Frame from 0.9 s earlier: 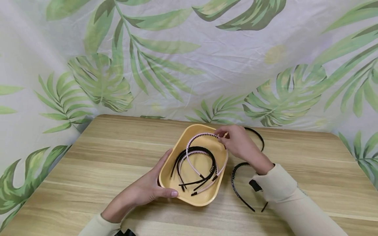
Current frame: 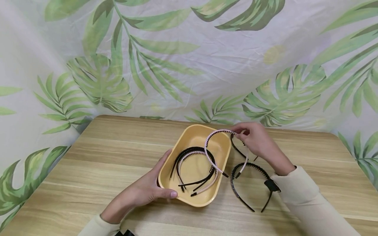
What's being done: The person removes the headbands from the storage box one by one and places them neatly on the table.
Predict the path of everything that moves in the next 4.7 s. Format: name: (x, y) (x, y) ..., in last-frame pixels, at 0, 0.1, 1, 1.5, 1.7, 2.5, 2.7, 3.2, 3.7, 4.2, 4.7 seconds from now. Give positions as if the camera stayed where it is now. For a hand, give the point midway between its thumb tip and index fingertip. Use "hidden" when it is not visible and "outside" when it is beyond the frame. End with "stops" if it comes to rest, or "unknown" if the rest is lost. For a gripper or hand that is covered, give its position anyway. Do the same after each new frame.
pink toothed headband: (226, 151) (230, 151) (255, 147) (268, 146) (271, 146) (278, 145) (282, 146) (284, 147) stops
right hand: (227, 134) (229, 133) (254, 130) (266, 130) (269, 130) (279, 132) (282, 133) (284, 134) (283, 135) stops

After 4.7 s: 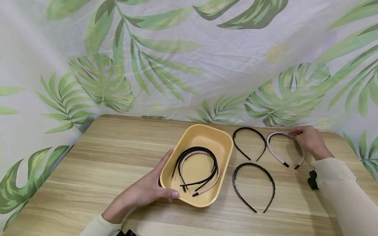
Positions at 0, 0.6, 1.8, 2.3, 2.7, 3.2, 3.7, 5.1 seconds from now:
right hand: (284, 135) (284, 134) (281, 131) (271, 133) (261, 136) (247, 137) (238, 139) (207, 148)

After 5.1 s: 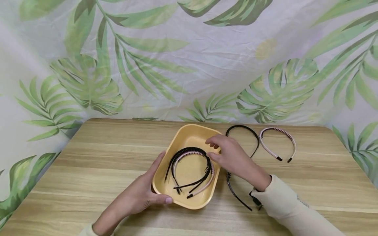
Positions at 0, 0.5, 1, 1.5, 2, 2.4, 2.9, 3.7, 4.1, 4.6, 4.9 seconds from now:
large black toothed headband: (188, 167) (188, 167) (188, 167) (188, 167) (188, 167) (189, 167) (189, 167) (192, 167) (193, 167) (196, 165) (199, 164)
right hand: (200, 148) (195, 148) (193, 148) (193, 149) (193, 150) (194, 150) (194, 148) (193, 147) (194, 146) (196, 142) (199, 140)

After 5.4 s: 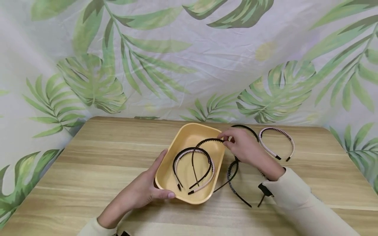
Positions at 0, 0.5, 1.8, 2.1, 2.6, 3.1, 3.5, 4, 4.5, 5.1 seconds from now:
large black toothed headband: (215, 163) (236, 166) (278, 177) (285, 180) (290, 183) (292, 185) stops
right hand: (213, 141) (233, 143) (267, 153) (273, 156) (278, 158) (279, 160) stops

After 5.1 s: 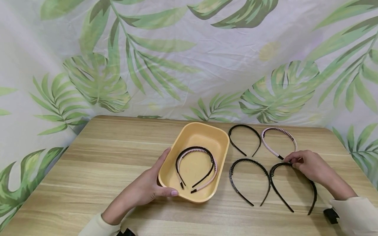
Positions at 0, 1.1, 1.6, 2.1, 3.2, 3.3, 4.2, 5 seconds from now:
right hand: (281, 162) (278, 160) (270, 157) (255, 153) (226, 145) (223, 145) (203, 145) (196, 145)

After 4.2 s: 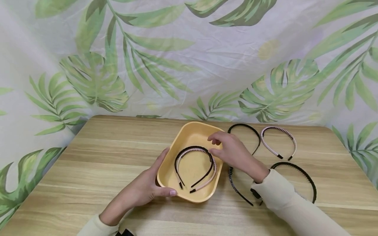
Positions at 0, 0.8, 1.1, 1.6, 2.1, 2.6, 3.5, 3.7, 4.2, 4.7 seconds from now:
thin black toothed headband: (194, 166) (194, 166) (194, 166) (194, 166) (194, 165) (194, 165) (195, 165) (195, 164) (197, 163) (199, 158)
right hand: (202, 144) (195, 145) (194, 145) (194, 146) (195, 147) (196, 146) (196, 145) (195, 144) (195, 142) (198, 138)

